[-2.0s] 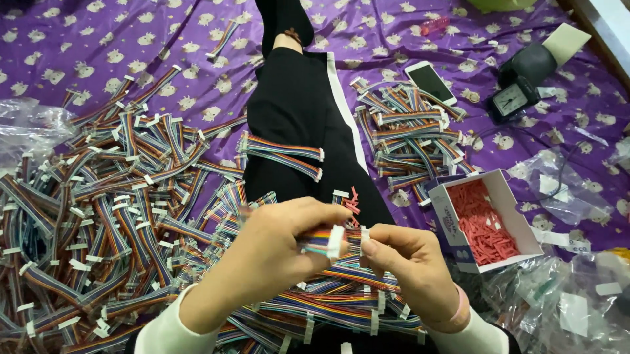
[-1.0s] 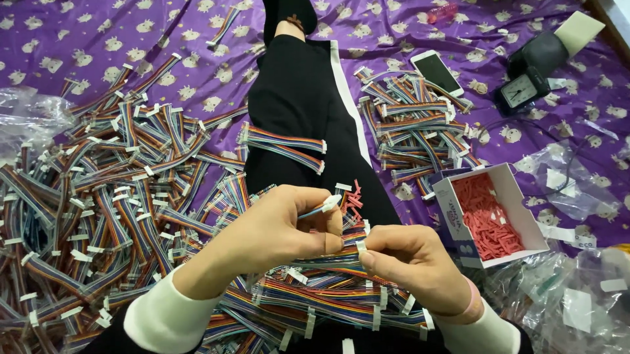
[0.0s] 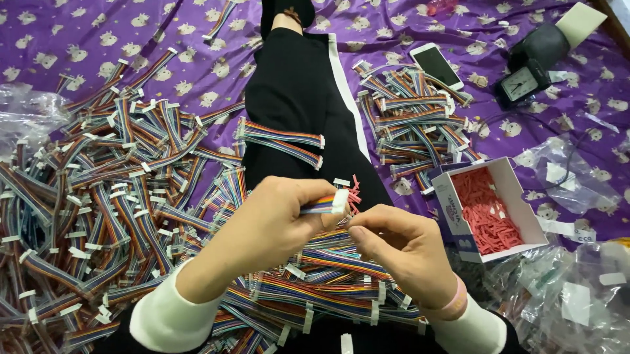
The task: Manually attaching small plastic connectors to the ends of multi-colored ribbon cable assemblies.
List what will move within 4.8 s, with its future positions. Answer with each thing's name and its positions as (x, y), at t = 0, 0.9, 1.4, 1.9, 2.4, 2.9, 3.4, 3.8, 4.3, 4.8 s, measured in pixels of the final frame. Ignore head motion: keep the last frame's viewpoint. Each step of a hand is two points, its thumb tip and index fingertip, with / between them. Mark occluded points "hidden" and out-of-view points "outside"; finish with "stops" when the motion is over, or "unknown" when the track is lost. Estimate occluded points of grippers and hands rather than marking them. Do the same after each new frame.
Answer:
rainbow ribbon cable with white connector: (305, 208) (291, 200) (335, 234) (319, 235) (308, 239) (311, 249) (308, 243) (301, 223) (311, 231) (266, 135)
rainbow ribbon cable with white connector: (320, 231) (336, 267) (360, 236) (352, 233) (334, 234) (332, 235) (329, 232) (325, 226) (322, 239) (259, 137)
left hand: (337, 220)/(341, 213) (307, 200)/(303, 198) (347, 222)/(369, 207) (354, 253)/(375, 213) (329, 250)/(365, 218) (337, 242)/(366, 214) (326, 240)/(358, 210) (353, 247)/(347, 171) (353, 239)/(358, 214) (300, 136)/(305, 126)
right hand: (355, 237)/(349, 233) (363, 278)/(355, 273) (372, 217)/(354, 218) (375, 230)/(359, 231) (370, 238)/(356, 237) (370, 234)/(353, 232) (368, 230)/(355, 243) (371, 226)/(356, 232) (362, 240)/(348, 234) (396, 223)/(386, 217)

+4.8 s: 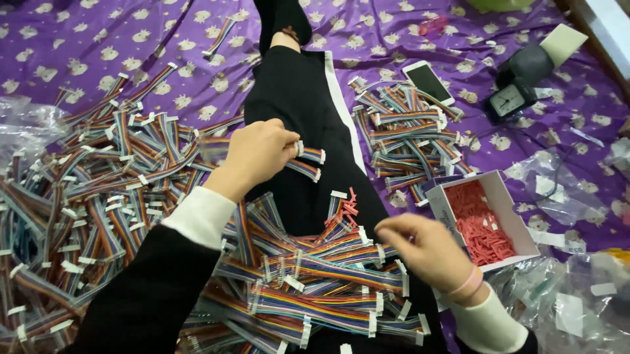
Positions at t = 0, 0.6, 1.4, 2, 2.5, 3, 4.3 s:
rainbow ribbon cable with white connector: (258, 149) (334, 170) (327, 185) (339, 176) (368, 240) (347, 244) (332, 253)
rainbow ribbon cable with white connector: (251, 152) (286, 147) stops
rainbow ribbon cable with white connector: (330, 258) (330, 258) (328, 252) (326, 253) (348, 247) (334, 232) (326, 241)
left hand: (292, 150)/(296, 141) (369, 180)/(357, 175) (342, 189)/(352, 184) (351, 191)/(364, 180) (376, 228)/(393, 215) (359, 257)/(374, 212) (326, 260)/(368, 220)
right hand: (385, 235)/(375, 229) (367, 227)/(360, 220) (366, 242)/(361, 230) (379, 245)/(371, 224) (397, 230)/(377, 225) (385, 229)/(368, 228) (371, 247)/(362, 254)

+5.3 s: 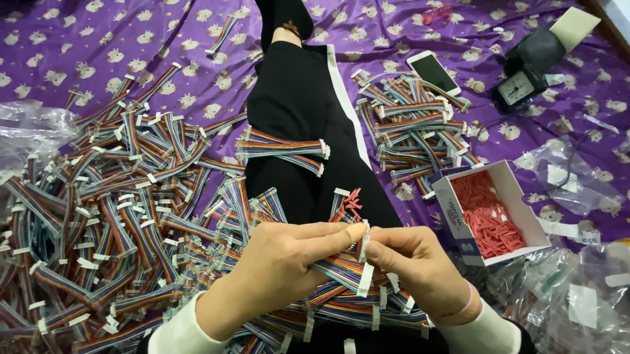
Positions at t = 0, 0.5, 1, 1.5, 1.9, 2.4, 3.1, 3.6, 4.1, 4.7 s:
rainbow ribbon cable with white connector: (325, 265) (325, 266) (310, 246) (309, 246) (268, 135) (327, 181) (339, 181) (359, 222) (330, 249) (325, 251)
rainbow ribbon cable with white connector: (323, 248) (323, 250) (319, 251) (313, 250) (257, 134) (274, 131) stops
rainbow ribbon cable with white connector: hidden hidden hidden hidden (343, 270) (340, 270) (359, 261) (343, 250) (325, 246) (325, 244)
left hand: (326, 264)/(362, 229) (332, 267)/(358, 229) (334, 257)/(342, 229) (341, 249)/(340, 241) (303, 134)/(296, 131) (342, 184)/(340, 180) (354, 194)/(351, 188) (377, 220)/(382, 204) (355, 258)/(370, 218) (328, 259)/(360, 222)
right hand: (370, 251)/(355, 256) (366, 251)/(353, 258) (366, 249)/(353, 255) (360, 252)/(347, 254) (395, 249)/(386, 235) (392, 275)/(384, 263) (432, 229)/(413, 222) (400, 217)/(378, 220) (382, 231)/(367, 230) (372, 247)/(359, 246)

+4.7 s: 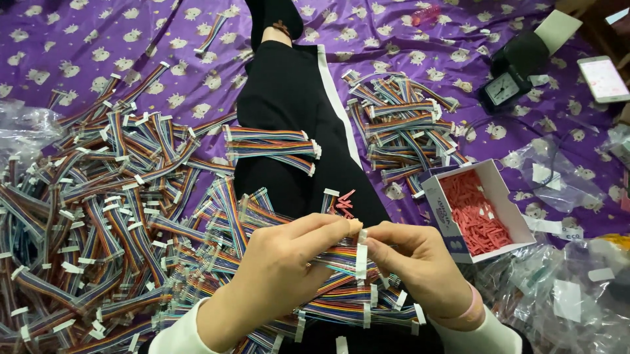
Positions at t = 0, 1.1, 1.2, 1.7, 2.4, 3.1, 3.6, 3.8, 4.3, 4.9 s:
rainbow ribbon cable with white connector: (320, 254) (318, 248) (314, 244) (307, 243) (307, 257) (291, 241) (276, 241) (267, 248) (295, 235) (320, 255)
rainbow ribbon cable with white connector: (320, 246) (323, 250) (322, 249) (314, 250) (316, 250) (304, 262) (315, 284) (311, 288) (303, 260) (322, 250)
left hand: (323, 261)/(355, 224) (352, 270)/(355, 213) (349, 281)/(350, 221) (342, 252)/(347, 233) (318, 259)/(350, 229) (313, 254)/(328, 229) (281, 253)/(281, 243) (286, 259)/(285, 248) (316, 259)/(342, 200) (341, 264)/(352, 235)
right hand: (368, 248)/(354, 247) (371, 238)/(354, 246) (373, 242)/(355, 243) (359, 246)/(344, 250) (363, 248)/(346, 253) (344, 261)/(329, 266) (362, 301)/(352, 290) (356, 305)/(346, 291) (342, 268)/(334, 257) (366, 240)/(355, 240)

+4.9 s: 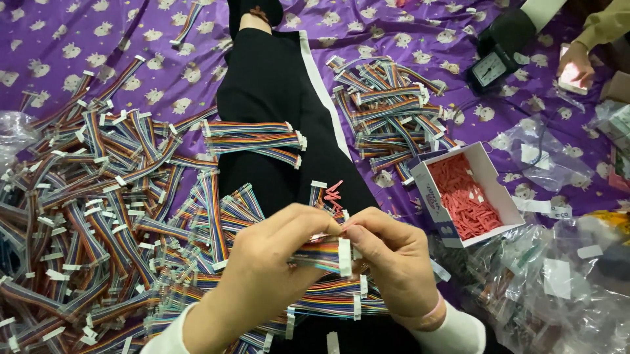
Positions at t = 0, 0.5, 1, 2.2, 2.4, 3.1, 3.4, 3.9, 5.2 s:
rainbow ribbon cable with white connector: (305, 252) (295, 252) (301, 260) (299, 253) (299, 255) (291, 258) (287, 254) (278, 249) (239, 147)
rainbow ribbon cable with white connector: (310, 246) (305, 248) (305, 245) (303, 243) (304, 243) (297, 248) (296, 246) (297, 242) (246, 152)
left hand: (328, 260)/(336, 231) (311, 264)/(339, 221) (310, 255)/(343, 220) (309, 261)/(337, 219) (299, 258)/(331, 223) (299, 262)/(330, 226) (302, 261)/(328, 223) (310, 265)/(310, 218) (276, 158)/(269, 143)
right hand: (354, 234)/(343, 233) (351, 238)/(336, 237) (354, 240)/(343, 247) (345, 238)/(334, 251) (344, 237)/(333, 251) (342, 246)/(331, 258) (338, 244)/(328, 263) (345, 238)/(332, 250) (377, 262)/(368, 246)

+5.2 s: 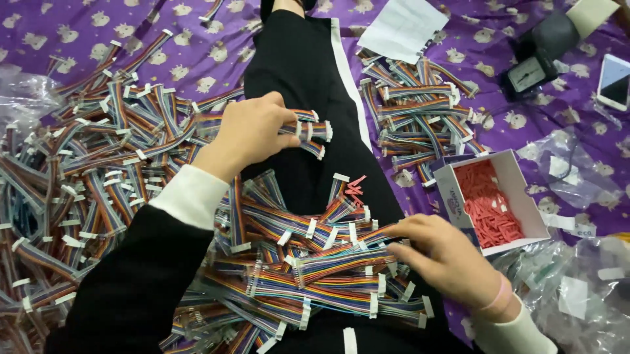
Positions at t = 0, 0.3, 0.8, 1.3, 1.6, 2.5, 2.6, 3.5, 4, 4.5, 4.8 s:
rainbow ribbon cable with white connector: (258, 126) (317, 159) (326, 165) (349, 160) (367, 227) (325, 225) (325, 231) (323, 254) (325, 251) (307, 238) (302, 233)
rainbow ribbon cable with white connector: (345, 262) (347, 253) (345, 243) (343, 241) (351, 237) (340, 228) (339, 233) (316, 235) (318, 235) (313, 230) (314, 230)
left hand: (295, 141)/(289, 124) (336, 164)/(343, 161) (349, 176)/(339, 167) (372, 173)/(384, 156) (397, 218)/(390, 206) (355, 241)/(365, 207) (347, 250)/(367, 214) (329, 239)/(349, 201) (336, 247)/(366, 210) (320, 245)/(354, 207) (331, 257)/(348, 210)
right hand: (392, 253)/(383, 237) (393, 258)/(382, 241) (409, 239)/(398, 231) (404, 224)/(394, 218) (407, 209)/(385, 205) (394, 214)/(380, 195) (391, 221)/(390, 181) (363, 233)/(353, 238) (365, 234)/(349, 233) (359, 229)/(341, 231) (361, 229)/(344, 229)

